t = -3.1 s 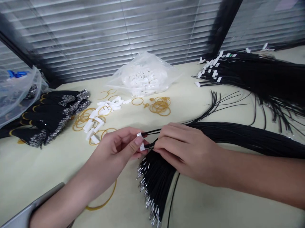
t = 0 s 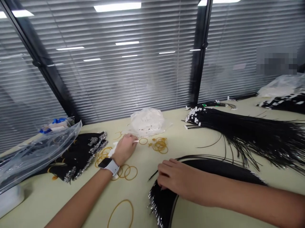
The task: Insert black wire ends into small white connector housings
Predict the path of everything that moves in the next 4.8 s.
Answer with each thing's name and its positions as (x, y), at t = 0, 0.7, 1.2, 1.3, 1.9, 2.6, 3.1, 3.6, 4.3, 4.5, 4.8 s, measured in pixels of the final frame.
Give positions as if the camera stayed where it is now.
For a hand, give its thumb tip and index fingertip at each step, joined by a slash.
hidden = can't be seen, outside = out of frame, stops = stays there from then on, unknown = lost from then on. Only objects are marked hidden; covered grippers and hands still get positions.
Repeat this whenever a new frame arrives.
small white connector housing: (136, 141) (146, 165) (151, 171) (150, 172) (150, 170) (149, 172) (151, 174) (153, 178) (154, 178) (151, 174) (152, 175)
black wire with metal terminal: hidden hidden hidden hidden (155, 177) (157, 167) (157, 171) (158, 173) (158, 176) (158, 171) (157, 172)
left hand: (139, 141)/(140, 136) (149, 168)/(148, 168) (154, 175)/(153, 176) (153, 174)/(152, 175) (153, 174)/(151, 173) (152, 173)/(151, 174) (153, 175)/(153, 176) (156, 180)/(156, 178) (156, 180)/(157, 181) (150, 175)/(154, 176) (148, 177)/(154, 176)
right hand: (168, 183)/(165, 185) (161, 190)/(160, 190) (165, 188)/(166, 197) (164, 186)/(165, 194) (159, 176)/(159, 179) (161, 168)/(162, 173) (161, 171)/(160, 175) (163, 173)/(163, 176) (162, 175)/(162, 178) (163, 185)/(162, 184) (164, 190)/(165, 196)

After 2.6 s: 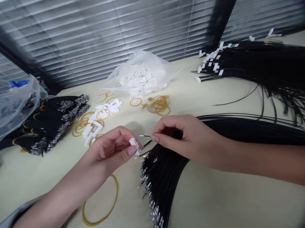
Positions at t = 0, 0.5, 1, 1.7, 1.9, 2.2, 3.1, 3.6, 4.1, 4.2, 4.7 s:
small white connector housing: (135, 146) (138, 148) (141, 153) (143, 152) (139, 148) (141, 148) (140, 145) (141, 146) (141, 148) (141, 148) (142, 150)
black wire with metal terminal: (149, 136) (148, 143) (150, 145) (150, 150) (150, 143) stops
black wire with metal terminal: hidden hidden hidden hidden hidden hidden (150, 154) (150, 145) stops
left hand: (139, 146)/(138, 147) (142, 149)/(141, 150) (146, 155)/(146, 152) (146, 156)/(148, 156) (137, 150)/(143, 150) (134, 152)/(143, 149) (135, 151)/(146, 147) (140, 150)/(146, 149) (145, 149)/(144, 147) (146, 150)/(145, 148) (146, 152)/(145, 149)
right hand: (154, 138)/(156, 144) (156, 143)/(153, 148) (158, 144)/(157, 150) (157, 148)/(156, 153) (157, 167)/(155, 164) (159, 171)/(160, 175) (155, 152)/(156, 155) (157, 143)/(160, 149) stops

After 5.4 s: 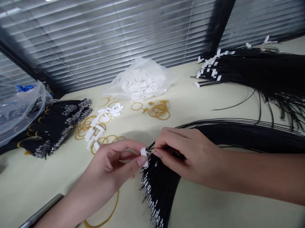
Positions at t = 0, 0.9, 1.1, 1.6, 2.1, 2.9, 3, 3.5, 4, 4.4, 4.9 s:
small white connector housing: (144, 156) (146, 147) (139, 144) (141, 145) stops
black wire with metal terminal: (151, 148) (149, 139) (148, 135) (149, 136) (149, 135) (149, 136) (148, 136) (150, 136) stops
black wire with metal terminal: (151, 151) (150, 143) (148, 138) (149, 138) (149, 137) (149, 138) (148, 138) (150, 138) stops
black wire with metal terminal: hidden hidden hidden hidden (151, 153) (152, 149) (152, 148) (155, 148) stops
left hand: (147, 159)/(148, 154) (148, 151)/(149, 146) (144, 145)/(144, 141) (144, 147)/(144, 145) stops
right hand: (157, 151)/(160, 155) (155, 142)/(155, 147) (163, 149)/(152, 152) (162, 151)/(161, 157) (158, 150)/(158, 154) (163, 146)/(152, 149) (161, 146)/(155, 149) (164, 147)/(164, 146) (164, 147)/(165, 145) (167, 147)/(169, 147) (167, 149)/(171, 152)

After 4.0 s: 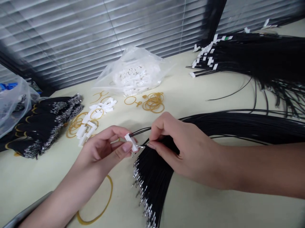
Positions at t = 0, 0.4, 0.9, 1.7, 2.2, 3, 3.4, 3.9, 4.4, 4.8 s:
small white connector housing: (132, 142) (131, 143) (131, 142) (132, 140) (132, 144) (132, 146) stops
black wire with metal terminal: (142, 129) (142, 129) (141, 128) (137, 131) (137, 134) (137, 136) stops
black wire with metal terminal: (142, 132) (142, 131) (141, 131) (137, 133) (137, 135) (138, 137) stops
left hand: (133, 144)/(133, 140) (133, 144)/(134, 140) (133, 143)/(133, 139) (135, 142)/(135, 137) (135, 145)/(133, 142) (137, 146)/(136, 144) (137, 147)/(137, 146) stops
right hand: (156, 141)/(156, 139) (159, 141)/(159, 141) (158, 143)/(160, 146) (153, 139)/(141, 130) (152, 140)/(143, 133) (154, 143)/(143, 135) (154, 144)/(144, 136) (152, 144)/(144, 136) (152, 143)/(144, 138) (151, 148)/(144, 146)

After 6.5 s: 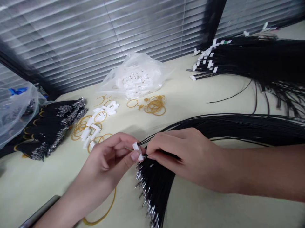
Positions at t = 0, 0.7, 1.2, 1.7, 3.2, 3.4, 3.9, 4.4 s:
small white connector housing: (138, 151) (140, 150) (133, 140) (133, 141) (134, 145) (136, 147) (134, 146) (133, 138)
black wire with metal terminal: (146, 139) (146, 139) (142, 128) (142, 129) (144, 132) (145, 134) (143, 133) (143, 128)
black wire with metal terminal: (146, 141) (146, 142) (142, 130) (142, 131) (144, 134) (145, 137) (143, 135) (144, 130)
black wire with metal terminal: (145, 155) (146, 153) (144, 141) (143, 142) (145, 145) (145, 147) (143, 148) (144, 141)
black wire with metal terminal: hidden hidden hidden (146, 152) (147, 148) (147, 150) (145, 149) (145, 144)
left hand: (141, 152)/(140, 149) (144, 152)/(145, 148) (137, 141)/(135, 137) (136, 142)/(135, 138) (139, 145)/(137, 143) (141, 148)/(138, 146) (140, 146)/(136, 144) (138, 148)/(132, 124)
right hand: (154, 152)/(151, 157) (155, 150)/(155, 158) (156, 152)/(158, 153) (151, 148)/(155, 150) (157, 145)/(159, 152) (155, 145)/(157, 151) (153, 146)/(156, 152) (153, 142)/(155, 146)

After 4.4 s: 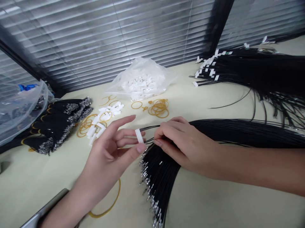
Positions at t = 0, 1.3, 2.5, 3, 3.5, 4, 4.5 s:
small white connector housing: (140, 137) (135, 138) (145, 148) stops
black wire with metal terminal: (150, 127) (147, 127) (151, 138) (150, 138) (151, 136) (148, 136) (149, 138)
black wire with metal terminal: (150, 129) (147, 130) (151, 141) (150, 141) (151, 138) (148, 139) (149, 140)
black wire with metal terminal: (149, 140) (145, 139) (151, 149) (152, 143) (151, 143) (150, 149) (150, 142)
black wire with metal terminal: (150, 142) (145, 141) (152, 152) stops
left hand: (144, 146)/(139, 123) (141, 137)/(139, 135) (148, 148)/(150, 141) (148, 148)/(150, 140) (146, 146)/(147, 142) (146, 146)/(148, 142) (147, 147)/(149, 145)
right hand: (157, 141)/(160, 145) (159, 144)/(155, 146) (164, 139)/(156, 133) (165, 138)/(158, 137) (161, 141)/(152, 139) (163, 137)/(156, 142) (164, 139)/(158, 144)

